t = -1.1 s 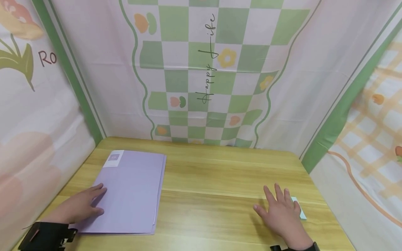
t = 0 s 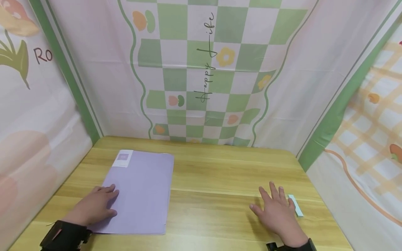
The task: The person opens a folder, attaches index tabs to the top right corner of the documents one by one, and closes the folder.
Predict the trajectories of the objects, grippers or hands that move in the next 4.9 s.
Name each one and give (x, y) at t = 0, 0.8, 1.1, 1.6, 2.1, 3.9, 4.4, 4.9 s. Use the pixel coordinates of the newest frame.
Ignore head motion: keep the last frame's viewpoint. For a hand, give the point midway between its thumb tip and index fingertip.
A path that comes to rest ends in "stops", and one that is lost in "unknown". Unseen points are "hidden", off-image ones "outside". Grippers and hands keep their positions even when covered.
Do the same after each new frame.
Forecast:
purple folder: (136, 190) (160, 192) (173, 193) (191, 196) (205, 199) (214, 193) (214, 192) (212, 191)
left hand: (123, 204) (148, 207) (160, 208) (178, 212) (193, 216) (202, 230) (201, 231) (197, 225)
right hand: (262, 198) (261, 199) (260, 200) (261, 201) (261, 202) (250, 205) unknown

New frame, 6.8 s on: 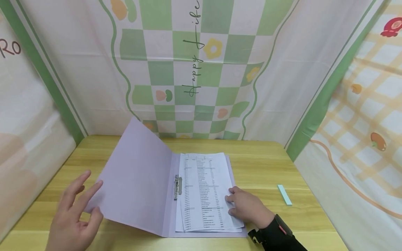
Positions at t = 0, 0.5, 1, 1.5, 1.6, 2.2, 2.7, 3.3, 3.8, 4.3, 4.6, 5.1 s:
purple folder: (172, 192) (172, 192) (172, 192) (171, 190) (171, 188) (172, 181) (171, 180) stops
light blue index tab pad: (285, 195) (285, 195) (285, 195) (285, 195) (285, 195) (285, 195) (285, 195) (285, 195) (286, 195) (287, 195) (287, 195) (257, 179)
printed top sheet of paper: (207, 191) (207, 191) (207, 191) (206, 189) (206, 188) (205, 180) stops
left hand: (101, 197) (103, 208) (111, 217) (135, 214) (135, 215) (136, 207) (136, 205) (151, 200) (167, 203) (177, 208) (182, 211) (200, 211)
right hand: (235, 208) (235, 208) (235, 208) (233, 204) (233, 204) (232, 196) (231, 195) (236, 188) (276, 189) (300, 200) (301, 203) (266, 185)

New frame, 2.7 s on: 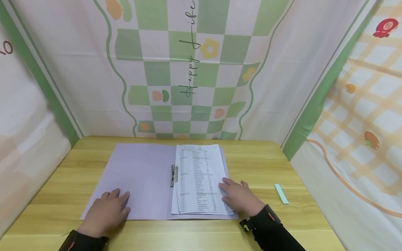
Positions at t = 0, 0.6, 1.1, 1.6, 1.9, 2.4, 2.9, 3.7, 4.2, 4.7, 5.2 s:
light blue index tab pad: (281, 194) (281, 194) (282, 193) (282, 193) (282, 192) (252, 178) (211, 178) (200, 181) (196, 184) (194, 183) (191, 178)
single light blue index tab: hidden hidden hidden hidden hidden hidden hidden hidden hidden (206, 185) (205, 177)
left hand: (134, 204) (149, 200) (164, 202) (174, 207) (180, 210) (196, 210) (206, 183) (205, 183) (205, 186) (201, 185) (195, 180)
right hand: (227, 193) (232, 186) (271, 187) (295, 198) (295, 200) (261, 183) (219, 182) (209, 184) (209, 187) (209, 188) (215, 182)

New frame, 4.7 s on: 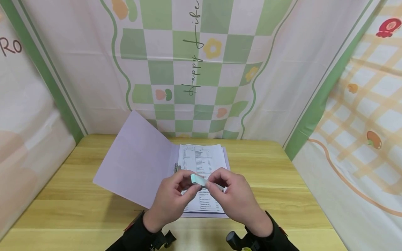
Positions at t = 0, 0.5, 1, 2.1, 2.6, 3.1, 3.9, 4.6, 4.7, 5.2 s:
light blue index tab pad: (199, 181) (197, 176) (220, 200) (275, 223) hidden hidden hidden hidden hidden (287, 211)
single light blue index tab: (210, 183) (209, 175) (224, 169) (247, 175) (246, 175) (246, 171) (244, 167) (235, 168) (235, 168) (234, 165)
left hand: (206, 183) (199, 178) (225, 202) (274, 224) unknown
right hand: (213, 186) (219, 180) (235, 173) (258, 180) (256, 180) (256, 175) (253, 170) (245, 172) (244, 172) (234, 168)

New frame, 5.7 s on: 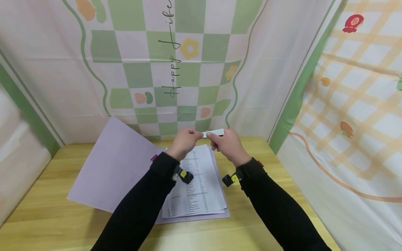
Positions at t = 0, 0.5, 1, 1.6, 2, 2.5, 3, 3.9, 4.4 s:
single light blue index tab: (214, 133) (209, 134) (209, 140) (209, 143) (209, 143) (209, 144) (208, 144) stops
left hand: (207, 138) (205, 140) (206, 147) stops
right hand: (215, 138) (213, 140) (214, 146) (214, 150) (214, 151) (214, 151) (213, 150) (214, 150) (217, 150)

